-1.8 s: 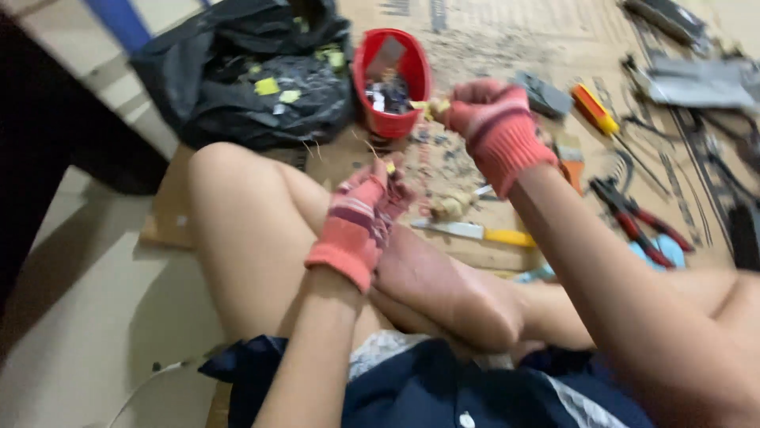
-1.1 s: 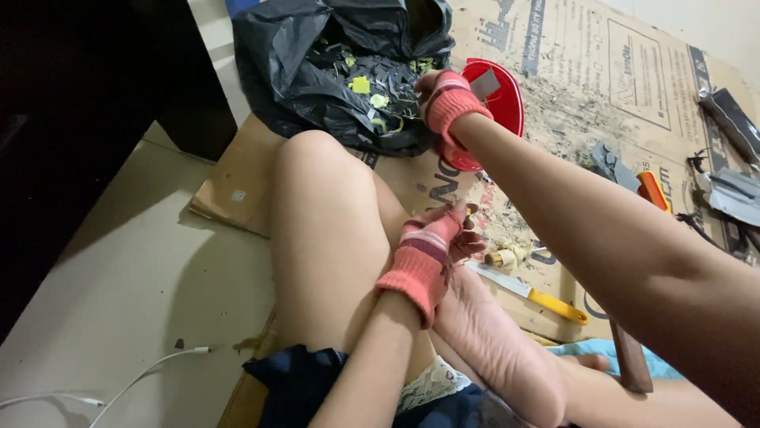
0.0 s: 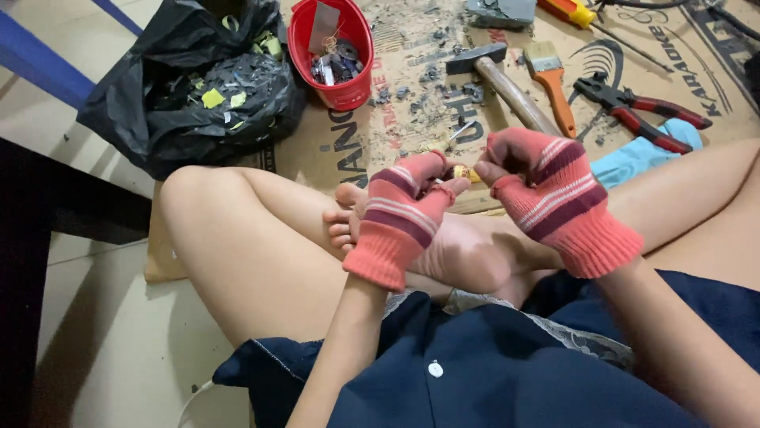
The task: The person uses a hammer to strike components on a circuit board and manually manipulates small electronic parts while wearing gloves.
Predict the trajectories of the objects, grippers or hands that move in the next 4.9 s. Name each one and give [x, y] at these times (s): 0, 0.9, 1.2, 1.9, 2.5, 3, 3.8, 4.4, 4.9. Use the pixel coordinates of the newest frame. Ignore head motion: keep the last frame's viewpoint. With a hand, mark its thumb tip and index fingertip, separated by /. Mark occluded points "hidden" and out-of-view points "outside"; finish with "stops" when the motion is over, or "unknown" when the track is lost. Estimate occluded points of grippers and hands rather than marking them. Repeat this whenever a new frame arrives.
small copper coil with yellow tape: [461, 174] [462, 163] [468, 157] [483, 151] [475, 159] [483, 172] [389, 155] [419, 157] [394, 154]
left hand: [458, 181]/[454, 173] [469, 185]/[468, 150] [469, 178]/[475, 144] [483, 169]/[473, 143] [469, 179]/[460, 153] [467, 178]/[371, 203] [388, 168]/[391, 153] [417, 160]/[421, 145] [393, 154]/[399, 141]
right hand: [476, 166]/[490, 178] [482, 159]/[487, 172] [472, 163]/[468, 173] [500, 176]/[496, 155] [495, 173]/[502, 162] [510, 167]/[517, 142] [607, 144]/[599, 129] [475, 146]/[459, 154] [577, 87]/[558, 110]

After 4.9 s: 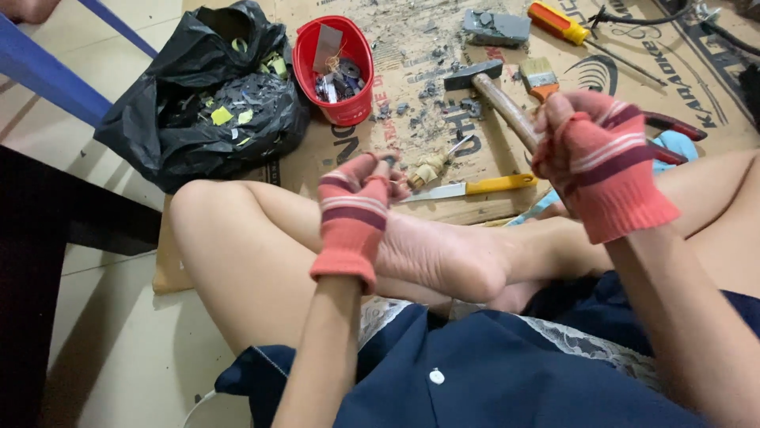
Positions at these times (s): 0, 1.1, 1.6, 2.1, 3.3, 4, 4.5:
small copper coil with yellow tape: [389, 163] [464, 146] [461, 165] [470, 157] [476, 157] [558, 117] [506, 170]
left hand: [388, 163]/[394, 150] [350, 109]/[325, 108] [479, 172]/[463, 155] [476, 164]/[470, 155] [460, 159]/[462, 167] [353, 160]/[357, 154] [497, 172]/[494, 167]
right hand: [562, 96]/[544, 119] [504, 124]/[482, 147] [491, 155]/[483, 169] [511, 131]/[503, 150] [491, 143]/[485, 163] [591, 101]/[589, 102] [553, 118]/[545, 124]

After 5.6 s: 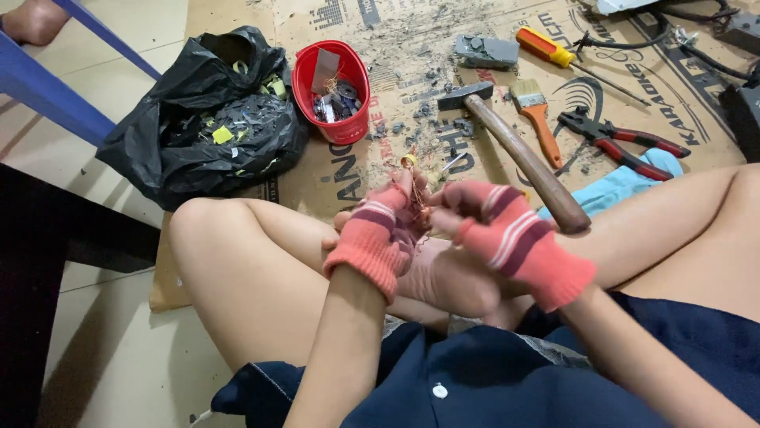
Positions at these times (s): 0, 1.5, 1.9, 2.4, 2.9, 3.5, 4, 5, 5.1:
small copper coil with yellow tape: [408, 160] [365, 170] [356, 170] [333, 163] [293, 162] [397, 140] [411, 138] [350, 176] [336, 176]
small black coil core: hidden hidden hidden [450, 198] [441, 165] [430, 125] [438, 135] hidden hidden
left hand: [402, 160]/[400, 177] [366, 186]/[376, 190] [366, 191]/[367, 184] [348, 181]/[358, 171] [313, 177]/[319, 176] [382, 168]/[393, 173] [422, 150]/[420, 155] [362, 173]/[365, 180] [347, 176]/[351, 186]
right hand: [434, 209]/[435, 199] [409, 225]/[410, 201] [427, 224]/[430, 213] [454, 193]/[443, 184] [476, 157]/[478, 147] [439, 124]/[439, 103] [455, 130]/[448, 120] [269, 56]/[273, 39] [270, 81]/[274, 64]

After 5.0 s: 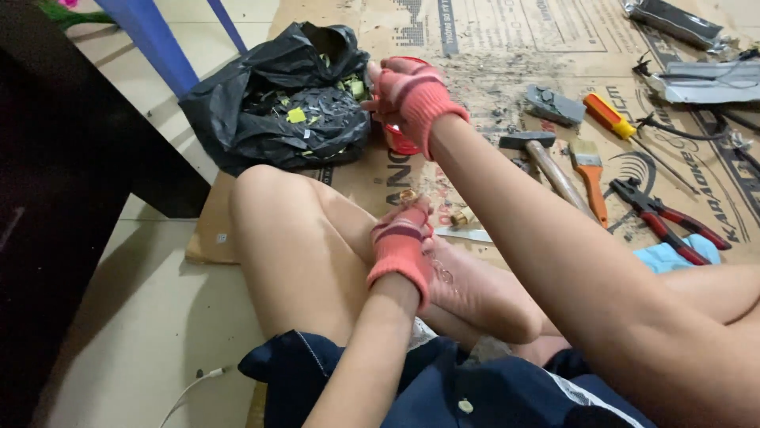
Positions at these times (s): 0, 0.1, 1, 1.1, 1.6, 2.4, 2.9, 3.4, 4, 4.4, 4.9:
small copper coil with yellow tape: [407, 196] [396, 194] [392, 196] [388, 196] [465, 174] [502, 209] [481, 206] [451, 198] [464, 208] [483, 203] [499, 198]
left hand: [419, 196]/[420, 203] [406, 196]/[407, 206] [385, 197]/[406, 200] [382, 200]/[406, 202] [464, 180]/[463, 180] [494, 206]/[492, 216] [477, 203]/[482, 209] [442, 204]/[442, 207] [461, 208]/[460, 209] [475, 195]/[467, 199] [484, 198]/[473, 199]
right hand: [371, 77]/[374, 64] [365, 98]/[369, 85] [415, 105]/[414, 100] [412, 93]/[412, 89] [472, 161]/[460, 171] [517, 212]/[510, 223] [543, 198]/[538, 211] [587, 183]/[578, 184] [501, 214]/[492, 215] [518, 206]/[502, 198] [509, 207]/[506, 215]

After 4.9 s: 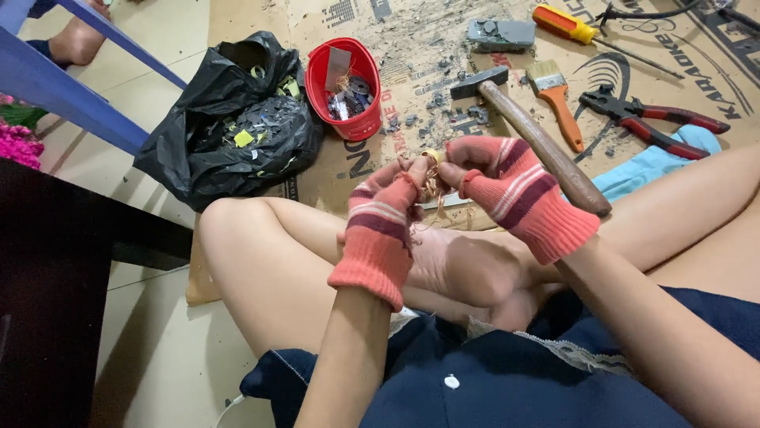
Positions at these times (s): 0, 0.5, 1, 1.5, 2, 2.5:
small copper coil with yellow tape: [432, 158] [441, 153] [456, 158] [454, 160] [448, 154] [452, 148]
left hand: [421, 161]/[415, 164] [445, 171]/[437, 161] [471, 178]/[458, 170] [468, 175]/[457, 168] [453, 165]/[449, 161] [454, 159]/[456, 156]
right hand: [436, 169]/[438, 176] [444, 163]/[446, 163] [464, 163]/[440, 143] [459, 162]/[445, 150] [455, 173]/[451, 159] [459, 157]/[437, 132]

